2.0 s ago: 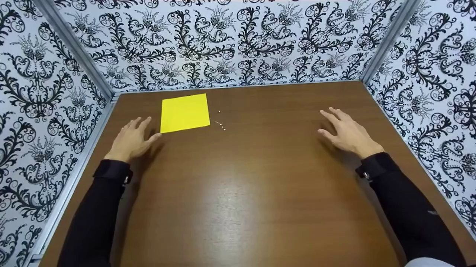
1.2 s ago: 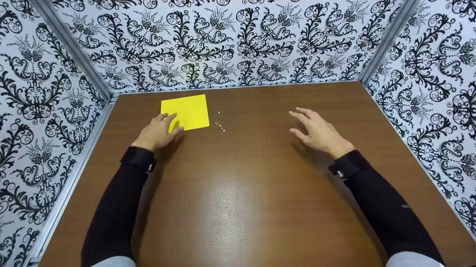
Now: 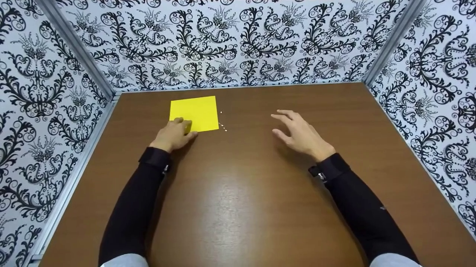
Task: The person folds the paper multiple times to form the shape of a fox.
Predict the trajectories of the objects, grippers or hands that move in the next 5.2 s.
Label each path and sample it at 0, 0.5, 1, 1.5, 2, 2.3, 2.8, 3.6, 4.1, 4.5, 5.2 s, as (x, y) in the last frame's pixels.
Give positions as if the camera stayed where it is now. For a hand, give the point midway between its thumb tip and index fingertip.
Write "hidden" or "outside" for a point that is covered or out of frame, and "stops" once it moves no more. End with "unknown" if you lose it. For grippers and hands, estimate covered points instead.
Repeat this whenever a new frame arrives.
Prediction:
yellow origami paper: (194, 114) (206, 118) (217, 121) (232, 125) (240, 130) (242, 132) (245, 135) (246, 143) (246, 146) stops
left hand: (194, 129) (206, 133) (217, 135) (230, 140) (239, 146) (240, 149) (242, 153) (239, 150) (238, 151) (240, 154) (240, 157)
right hand: (274, 125) (272, 128) (267, 132) (263, 137) (264, 141) (264, 147) (264, 154) (262, 164) stops

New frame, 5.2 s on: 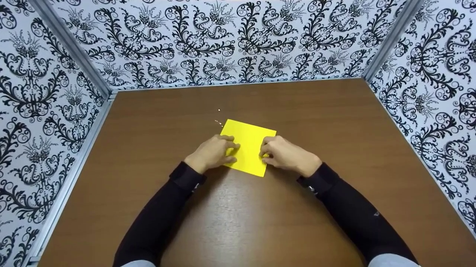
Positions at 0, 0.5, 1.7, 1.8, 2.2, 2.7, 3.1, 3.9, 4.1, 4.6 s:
left hand: (238, 155) (239, 155) (230, 127) (230, 127) (231, 127) (231, 127) (230, 128) (230, 124) (230, 122) (232, 127)

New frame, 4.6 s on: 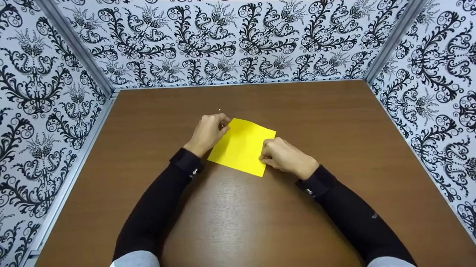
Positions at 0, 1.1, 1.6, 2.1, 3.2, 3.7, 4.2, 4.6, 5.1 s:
yellow origami paper: (242, 147) (248, 151) (250, 152) (252, 153) stops
left hand: (231, 127) (240, 144) (242, 151) (245, 157) (251, 169) (249, 169) (248, 169) (251, 170) (252, 172)

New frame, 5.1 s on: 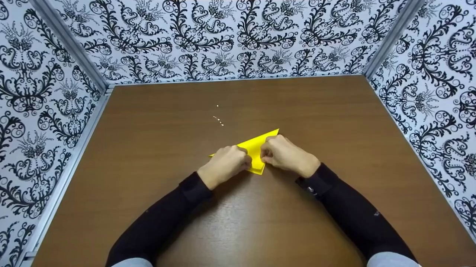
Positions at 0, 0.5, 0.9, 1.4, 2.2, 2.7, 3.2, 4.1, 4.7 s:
left hand: (251, 170) (252, 171) (253, 171) (254, 172) (254, 173) (255, 172) (254, 171) (252, 168) (246, 159)

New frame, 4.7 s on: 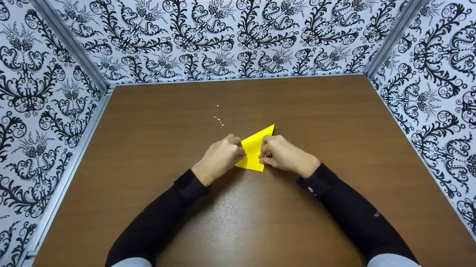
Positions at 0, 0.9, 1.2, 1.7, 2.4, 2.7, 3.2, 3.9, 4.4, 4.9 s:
right hand: (261, 163) (261, 163) (261, 162) (261, 161) (254, 139) (249, 139) (243, 143) stops

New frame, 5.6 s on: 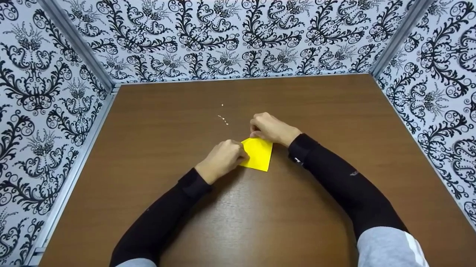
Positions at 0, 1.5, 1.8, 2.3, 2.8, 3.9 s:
right hand: (252, 137) (274, 125) (278, 124) (282, 120) (270, 135) (264, 155)

